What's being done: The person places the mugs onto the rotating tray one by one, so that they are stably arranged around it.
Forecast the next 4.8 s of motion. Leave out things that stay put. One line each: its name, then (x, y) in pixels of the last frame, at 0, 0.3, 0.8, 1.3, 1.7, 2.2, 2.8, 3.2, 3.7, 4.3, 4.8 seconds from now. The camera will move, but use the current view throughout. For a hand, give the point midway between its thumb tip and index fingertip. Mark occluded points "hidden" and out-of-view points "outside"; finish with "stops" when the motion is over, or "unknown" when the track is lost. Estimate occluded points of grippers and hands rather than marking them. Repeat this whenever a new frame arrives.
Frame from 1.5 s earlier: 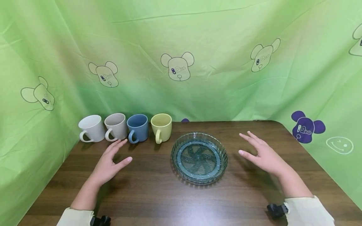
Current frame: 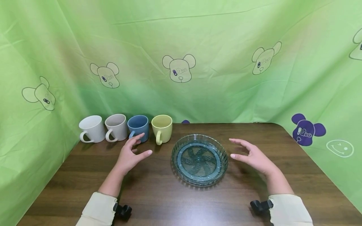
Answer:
left hand: (157, 142) (161, 142) (164, 141) (167, 139) (169, 138) (169, 137) (167, 138) (166, 139) stops
right hand: (239, 147) (237, 148) (234, 151) stops

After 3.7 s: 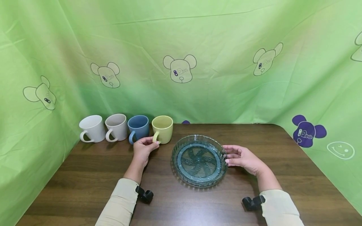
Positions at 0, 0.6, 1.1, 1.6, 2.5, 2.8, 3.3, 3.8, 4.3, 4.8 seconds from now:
yellow mug: (163, 129) (162, 129) (163, 129) (163, 129) (165, 128) (165, 127) (167, 125) (169, 125) (172, 124) (177, 124)
left hand: (167, 141) (167, 140) (167, 142) (166, 140) (169, 140) (169, 139) (169, 138) (171, 138) (174, 137) (178, 138)

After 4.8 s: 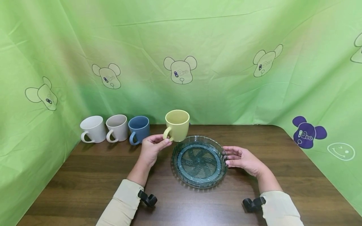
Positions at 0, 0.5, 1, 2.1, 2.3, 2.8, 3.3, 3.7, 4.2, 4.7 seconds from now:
yellow mug: (178, 125) (184, 128) (192, 132) (200, 137) (201, 137) (198, 138) (197, 138) (203, 139) stops
left hand: (178, 139) (183, 141) (189, 144) (196, 144) (196, 143) (190, 140) (189, 136) (187, 135) (182, 135) (179, 138)

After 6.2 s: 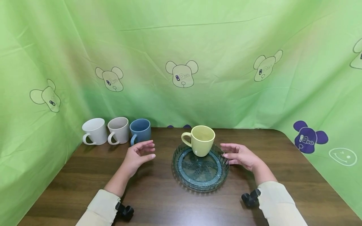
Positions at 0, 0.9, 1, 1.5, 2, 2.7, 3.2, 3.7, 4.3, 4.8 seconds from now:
left hand: (163, 148) (155, 149) (154, 149) (147, 149) (142, 147) (142, 145) stops
right hand: (232, 150) (235, 155) (235, 156) (236, 158) stops

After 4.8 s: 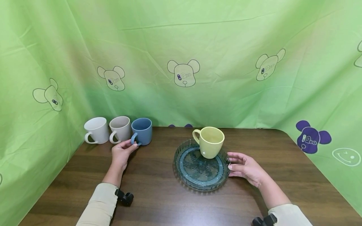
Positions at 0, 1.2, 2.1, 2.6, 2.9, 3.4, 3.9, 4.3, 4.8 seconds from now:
blue mug: (142, 131) (151, 132) (160, 133) (163, 132) (166, 132) (170, 132) (173, 132) (177, 133) (183, 135)
left hand: (145, 143) (151, 144) (159, 145) (162, 145) (164, 144) (167, 144) (170, 144) (174, 144) (179, 146)

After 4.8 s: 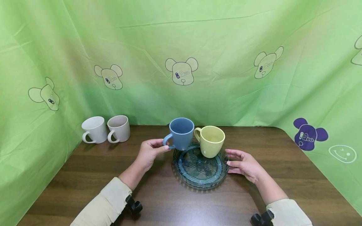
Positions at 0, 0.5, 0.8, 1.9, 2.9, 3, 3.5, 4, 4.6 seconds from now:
blue mug: (182, 134) (187, 136) (187, 137) (190, 141) stops
left hand: (178, 145) (181, 145) (184, 148) (187, 153) (179, 153) (179, 153) (175, 152) (167, 150) (154, 147)

